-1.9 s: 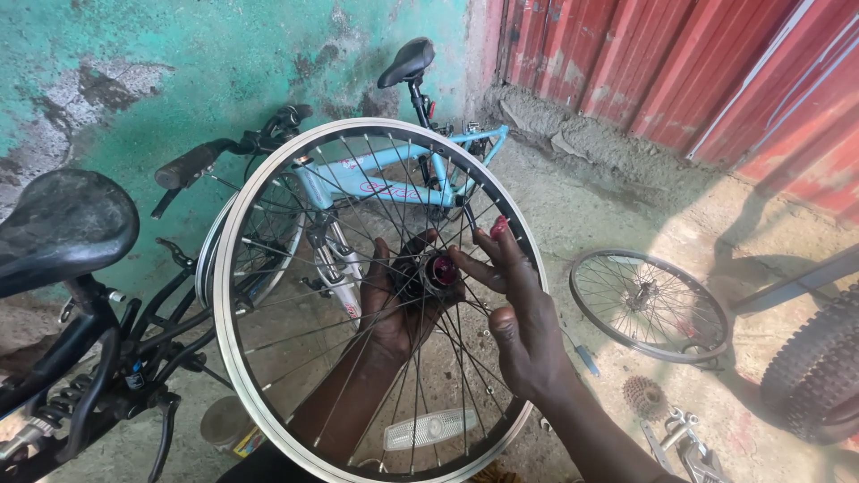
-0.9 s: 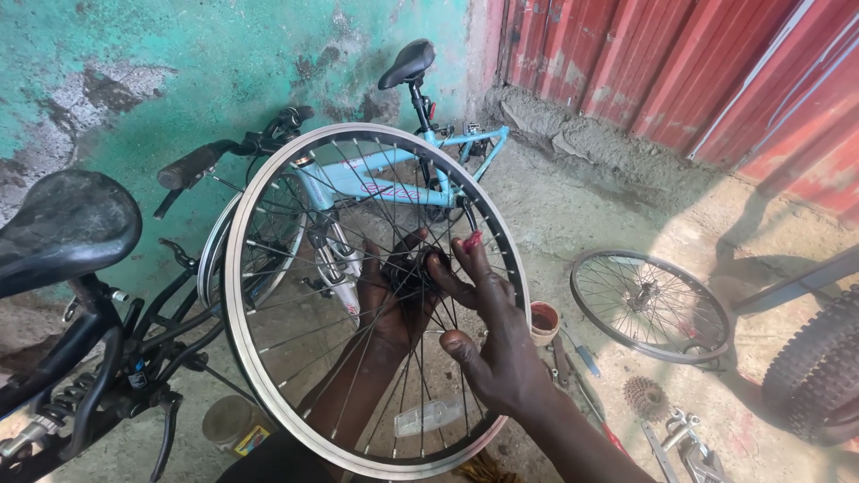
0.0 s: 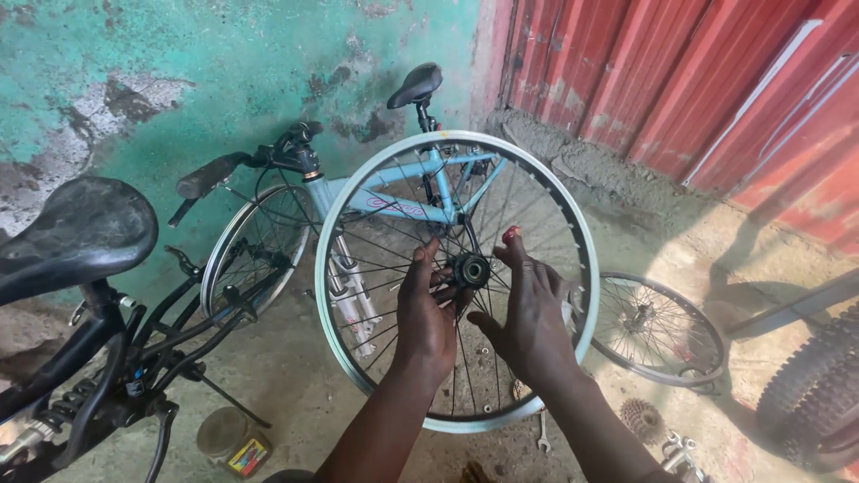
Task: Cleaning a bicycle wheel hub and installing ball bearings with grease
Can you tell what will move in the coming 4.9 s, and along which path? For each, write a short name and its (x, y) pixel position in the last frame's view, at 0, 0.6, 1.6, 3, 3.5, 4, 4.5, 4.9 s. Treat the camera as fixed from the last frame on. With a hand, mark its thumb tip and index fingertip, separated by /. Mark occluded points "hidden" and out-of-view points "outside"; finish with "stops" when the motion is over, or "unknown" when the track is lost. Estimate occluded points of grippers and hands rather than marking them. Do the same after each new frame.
black and silver bicycle wheel with white reflector: (462, 276) (514, 284) (415, 281) stops
left hand: (421, 249)/(436, 237) (324, 209)/(327, 221) (410, 269)/(458, 276) (411, 268)/(465, 273) (410, 267)/(462, 273) (408, 267)/(459, 272) (413, 268)/(465, 283) (408, 267)/(457, 281)
right hand: (474, 323)/(516, 235) (523, 286)/(586, 260) (523, 327)/(512, 243) (470, 348)/(464, 274) (452, 355)/(461, 277) (491, 332)/(480, 292) (475, 336)/(464, 289) (479, 315)/(501, 289)

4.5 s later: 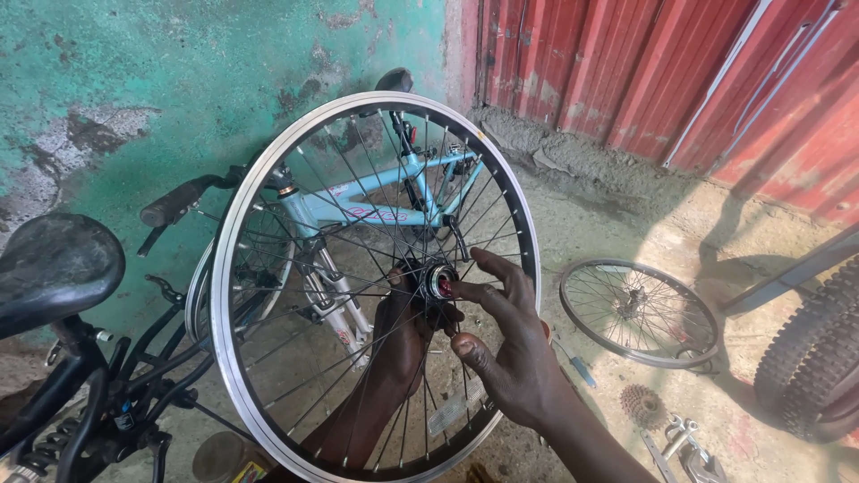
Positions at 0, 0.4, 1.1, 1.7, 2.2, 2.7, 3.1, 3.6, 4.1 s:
black and silver bicycle wheel with white reflector: (396, 286) (392, 286) (458, 292) (413, 297) (411, 296) (401, 297) (387, 308) (420, 312) (390, 310)
left hand: (391, 273)/(446, 284) (387, 272)/(438, 282) (409, 269)/(480, 311) (386, 266)/(448, 266) (375, 256)/(452, 256) (380, 262)/(433, 256) (392, 282)/(394, 253) (403, 278)/(446, 283) (387, 277)/(426, 271)
right hand: (452, 339)/(442, 291) (459, 316)/(480, 288) (499, 318)/(539, 260) (457, 346)/(461, 274) (447, 359)/(445, 289) (447, 346)/(444, 301) (445, 345)/(469, 268) (463, 326)/(471, 258) (575, 280)/(461, 258)

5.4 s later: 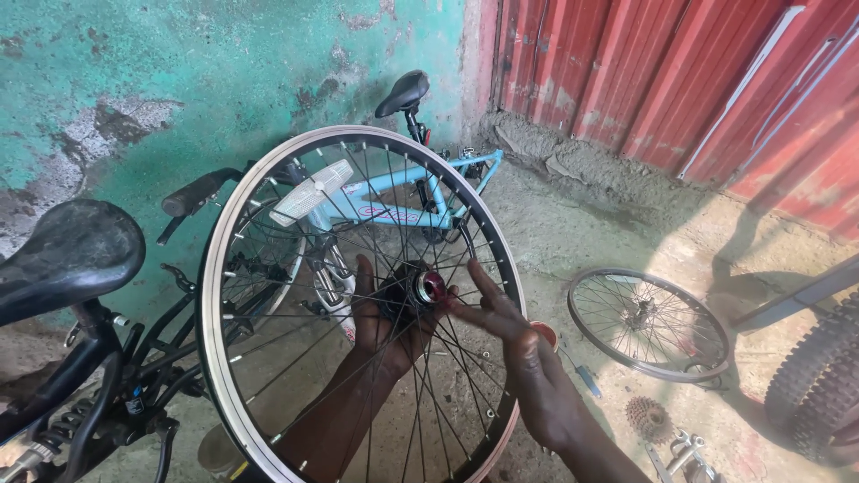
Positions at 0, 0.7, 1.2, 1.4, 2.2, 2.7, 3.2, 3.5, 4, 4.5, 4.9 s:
black and silver bicycle wheel with white reflector: (383, 302) (405, 305) (404, 312) (399, 309) (391, 304) (421, 307) (412, 314) stops
left hand: (357, 259)/(422, 267) (390, 260)/(429, 284) (403, 262)/(438, 292) (395, 254)/(434, 288) (382, 254)/(427, 270) (412, 270)/(470, 286) (388, 260)/(456, 272) (387, 259)/(454, 270) (382, 285)/(433, 293) (377, 289)/(429, 299) (376, 293)/(428, 302)
right hand: (526, 335)/(449, 313) (496, 332)/(456, 287) (484, 345)/(462, 339) (482, 339)/(462, 310) (472, 339)/(444, 305) (461, 347)/(480, 277) (445, 359)/(454, 310) (449, 355)/(452, 315) (436, 363)/(446, 304) (435, 362)/(441, 290) (454, 348)/(450, 321)

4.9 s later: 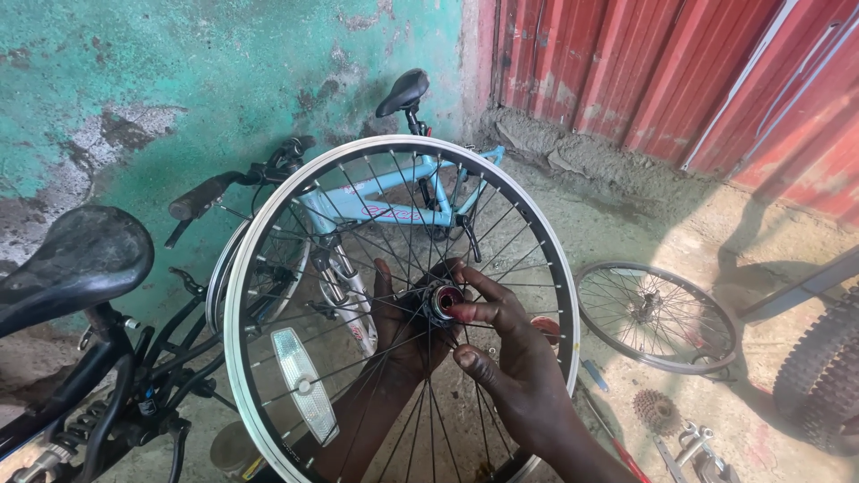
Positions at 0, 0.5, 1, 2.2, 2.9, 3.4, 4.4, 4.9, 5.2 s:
black and silver bicycle wheel with white reflector: (413, 311) (416, 313) (415, 312) (415, 313) (421, 324) (456, 379) (430, 391) (426, 400) (433, 399)
left hand: (376, 296)/(429, 303) (375, 298)/(429, 304) (367, 303)/(423, 309) (377, 260)/(456, 265) (408, 278)/(457, 279) (355, 273)/(420, 309) (374, 379)/(374, 382) (369, 396)/(372, 390) (377, 395)/(379, 393)
right hand: (452, 353)/(448, 325) (445, 361)/(432, 309) (438, 355)/(449, 285) (450, 359)/(462, 303) (504, 371)/(537, 318) (478, 419)/(505, 368) (536, 426)/(533, 394) (544, 403)/(555, 383) (551, 415)/(551, 394)

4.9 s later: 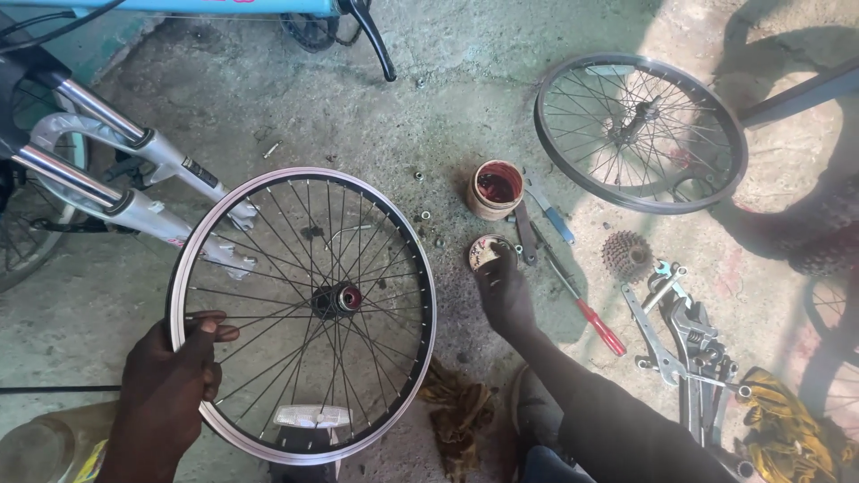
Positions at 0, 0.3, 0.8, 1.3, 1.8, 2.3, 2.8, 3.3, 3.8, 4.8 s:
black and silver bicycle wheel with white reflector: (310, 311) (321, 309) (332, 312) stops
left hand: (207, 332)/(216, 319) (223, 327)/(231, 320) (233, 330)/(241, 323) stops
right hand: (480, 275)/(494, 249) (488, 286)/(489, 260) (462, 290)/(468, 253) (474, 278)/(480, 250) (496, 269)/(494, 257) (446, 295)/(437, 275) (393, 352)/(364, 308) (392, 355)/(365, 314) (391, 350)/(372, 303) (374, 352)/(363, 311)

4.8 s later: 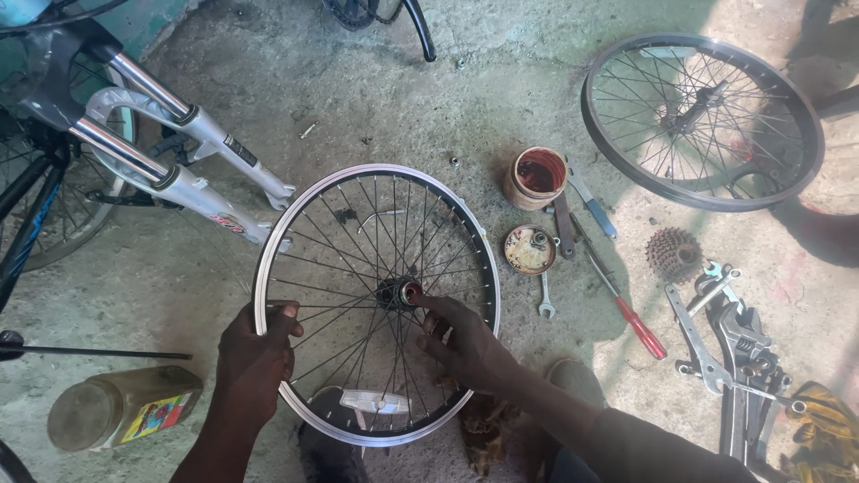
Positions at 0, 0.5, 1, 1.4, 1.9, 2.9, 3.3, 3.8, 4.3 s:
right hand: (421, 341)/(411, 299) (454, 319)/(442, 288) (517, 287)/(528, 247) (506, 285)/(520, 243) (533, 262)/(536, 248) (420, 346)/(415, 290) (404, 346)/(410, 288) (427, 350)/(410, 301) (553, 210)/(554, 159)

